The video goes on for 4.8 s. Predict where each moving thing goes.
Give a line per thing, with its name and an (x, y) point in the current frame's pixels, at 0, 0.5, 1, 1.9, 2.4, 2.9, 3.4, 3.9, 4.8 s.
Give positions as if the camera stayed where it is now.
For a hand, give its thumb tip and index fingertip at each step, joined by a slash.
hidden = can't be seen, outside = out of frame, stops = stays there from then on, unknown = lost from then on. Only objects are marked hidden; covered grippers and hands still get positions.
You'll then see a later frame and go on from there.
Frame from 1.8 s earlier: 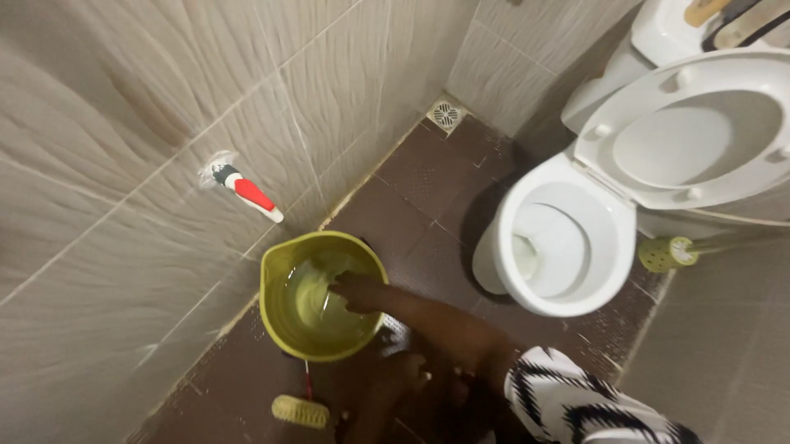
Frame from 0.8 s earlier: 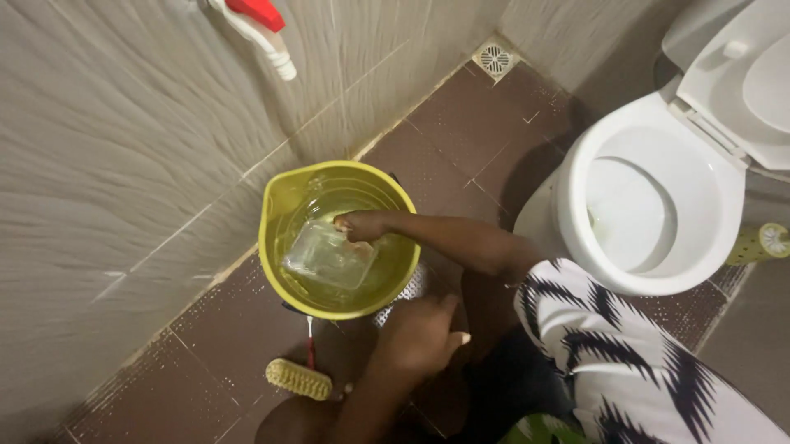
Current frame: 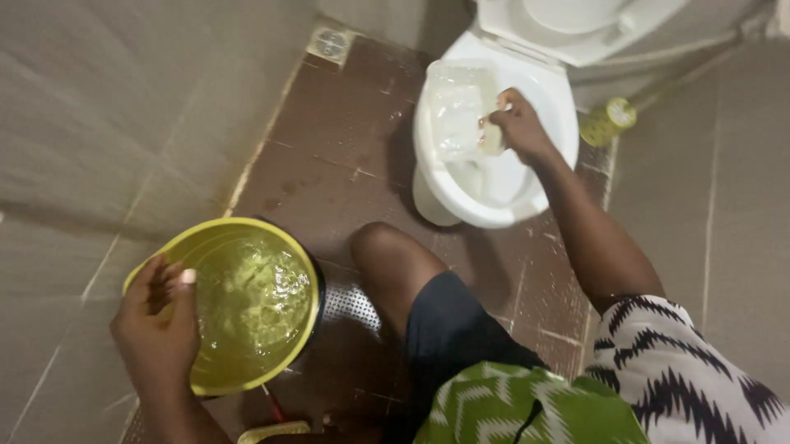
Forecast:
clear rectangular plastic container: (465, 111) (517, 154) (513, 151) (559, 82) (228, 249) (205, 311) (226, 312) (186, 303) (518, 127)
yellow plastic bucket with spout: (228, 306) (228, 306) (228, 306) (228, 306) (228, 306) (192, 305) (178, 304) (183, 302) hidden
left hand: (190, 276)/(168, 257) (271, 260)/(252, 233) (336, 258)/(319, 233) (305, 242)/(295, 218) (124, 322)/(81, 335) (89, 327)/(126, 336) (71, 331)/(117, 335) (75, 325)/(126, 331) unknown
right hand: (491, 117)/(492, 106) (541, 160)/(545, 153) (535, 155)/(540, 155) (553, 114)/(593, 107) (258, 263)/(243, 187) (212, 285)/(166, 282) (240, 287)/(207, 283) (201, 283)/(193, 270) (540, 138)/(532, 114)

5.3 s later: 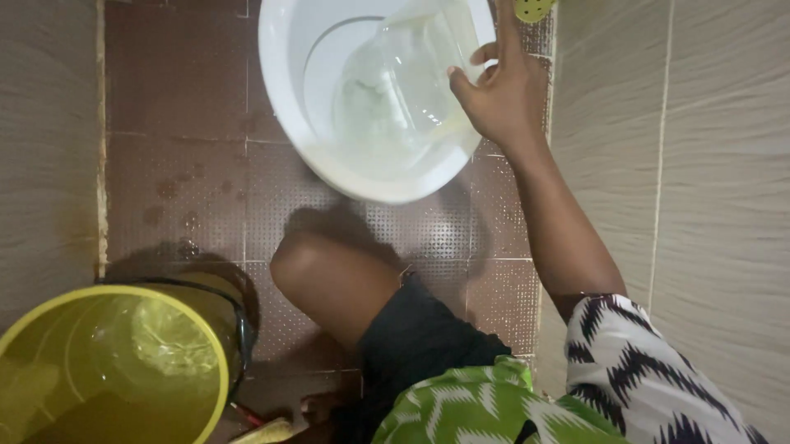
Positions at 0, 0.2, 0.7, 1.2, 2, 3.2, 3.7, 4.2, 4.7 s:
clear rectangular plastic container: (432, 72) (443, 41) outside (39, 381) (151, 344) (84, 284) (372, 79) (427, 58) outside
yellow plastic bucket with spout: hidden hidden (102, 350) (94, 350) (98, 348) (124, 355) (119, 358) (120, 365) (97, 355)
right hand: (455, 74)/outside (443, 61)/outside (383, 21)/outside (81, 373)/outside (156, 312)/(106, 325) (114, 260)/(77, 243) (409, 74)/(405, 18) (451, 47)/outside (417, 30)/(410, 6)

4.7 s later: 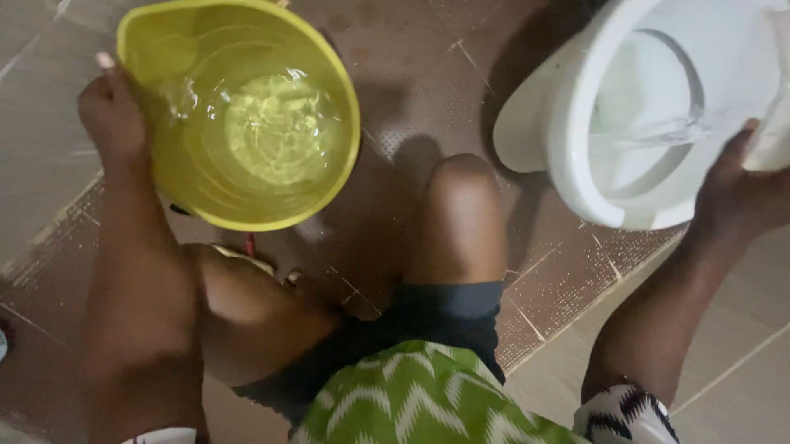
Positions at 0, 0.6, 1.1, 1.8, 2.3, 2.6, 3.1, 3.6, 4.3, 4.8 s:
clear rectangular plastic container: (772, 111) (229, 107) (251, 139) (269, 164) (269, 95) (361, 44) (516, 64) (453, 109) (481, 21) (220, 98)
yellow plastic bucket with spout: (242, 113) (256, 132) (254, 132) (247, 130) (248, 120) (248, 126) (242, 127) (237, 129) (239, 131) (247, 122)
left hand: (96, 60)/(125, 99) (122, 75)/(141, 106) (115, 80)/(137, 101) (113, 72)/(137, 105) (110, 62)/(134, 104) (116, 70)/(141, 108) (122, 78)/(143, 118) (117, 77)/(144, 117) (115, 81)/(137, 123) (113, 68)/(141, 106)
right hand: (745, 141)/(777, 124) (256, 128)/(212, 66) (257, 113)/(215, 97) (273, 140)/(257, 137) (300, 85)/(281, 70) (404, 39)/(391, 18) (539, 99)/(548, 55) (467, 119)/(476, 100) (473, 58)/outside (260, 125)/(200, 39)

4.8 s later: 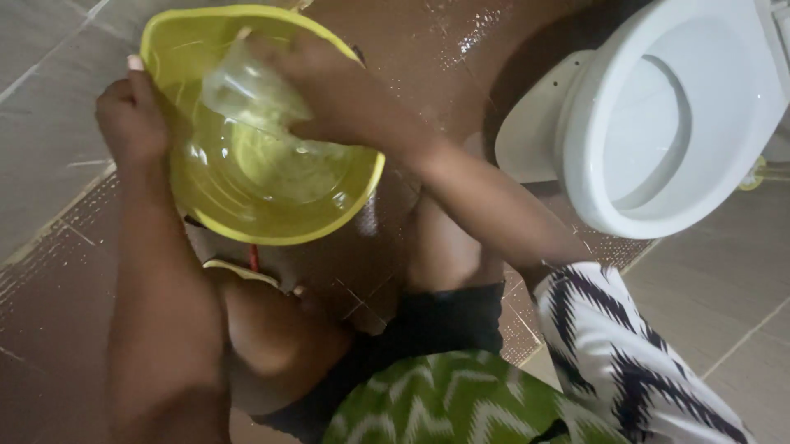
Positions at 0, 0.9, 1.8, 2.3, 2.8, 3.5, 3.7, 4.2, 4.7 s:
clear rectangular plastic container: (259, 99) (260, 129) (456, 63) (460, 37) (261, 135) (271, 152) (278, 156) (294, 111) (452, 56)
yellow plastic bucket with spout: (265, 125) (273, 122) (267, 122) (266, 125) (275, 137) (281, 134) (277, 131) (276, 127) (264, 128)
left hand: (131, 61)/(155, 102) (137, 59)/(157, 106) (134, 57)/(157, 101) (130, 58)/(155, 99) (141, 69)/(157, 102) (141, 68)/(161, 106) (140, 61)/(161, 99) (141, 59)/(155, 91) (142, 72)/(163, 104)
right hand: (295, 128)/(248, 37) (283, 115)/(267, 100) (474, 70)/(504, 25) (479, 58)/(500, 11) (269, 120)/(217, 93) (290, 125)/(262, 109) (292, 137)/(270, 123) (326, 112)/(317, 98) (487, 53)/(486, 55)

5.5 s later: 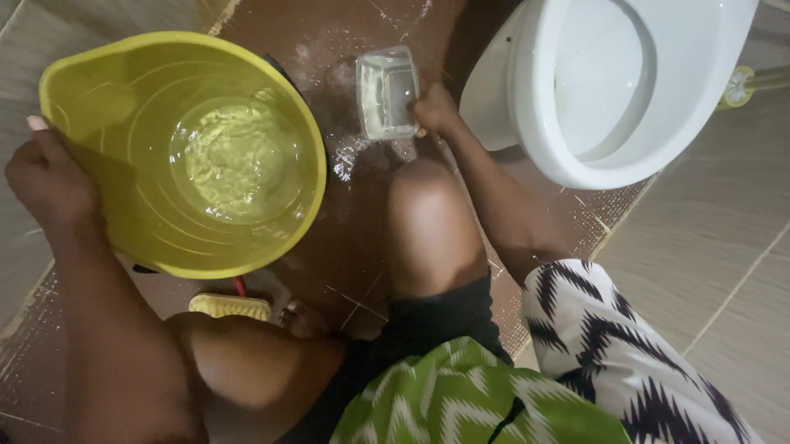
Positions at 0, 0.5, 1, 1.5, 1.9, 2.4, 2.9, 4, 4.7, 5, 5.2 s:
clear rectangular plastic container: (388, 94) (390, 58) (344, 67) (212, 174) (183, 268) (177, 249) (248, 119) stops
yellow plastic bucket with spout: (188, 154) (193, 154) (221, 149) (253, 116) stops
left hand: (38, 130)/(74, 164) (29, 128)/(61, 164) (43, 125)/(61, 150) outside outside outside (161, 355)/(139, 364) (550, 399)/(517, 358) (787, 189)/(743, 172) outside/(748, 151) outside/(763, 149)
right hand: (414, 106)/(412, 102) (396, 92)/(411, 27) (313, 68)/(332, 12) (174, 194)/(148, 148) (149, 287)/(139, 267) (123, 262)/(107, 247) (263, 196)/(266, 158) (667, 393)/(653, 387) outside outside outside

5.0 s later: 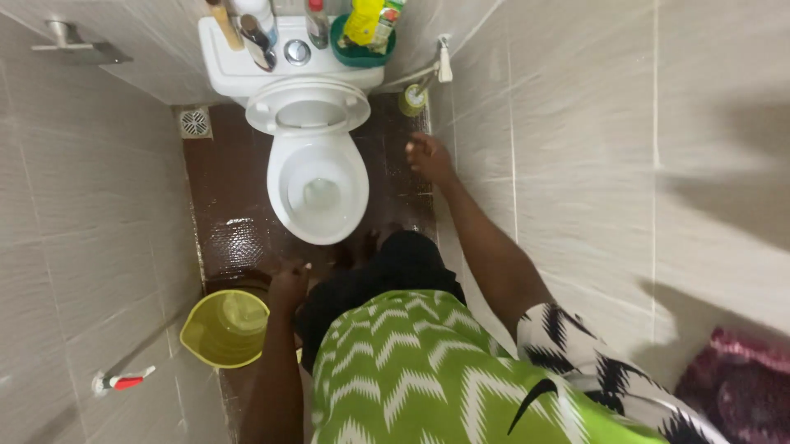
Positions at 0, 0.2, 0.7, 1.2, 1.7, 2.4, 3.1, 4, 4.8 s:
yellow-green detergent packet: (372, 22) (372, 22) (398, 57) (395, 53) (344, 64) (205, 368) outside outside (232, 390)
left hand: (309, 264)/(302, 263) (311, 255)/(304, 259) (331, 229)/(324, 230) (331, 212)/(323, 210) (316, 200)/(309, 189) outside outside outside (214, 409)/(215, 402)
right hand: (408, 143)/(414, 133) (414, 90)/(419, 81) (427, 40)/(425, 40) (425, 39)/(422, 39) (389, 37)/(384, 37) (172, 367)/(169, 363) outside outside (223, 403)/(223, 397)

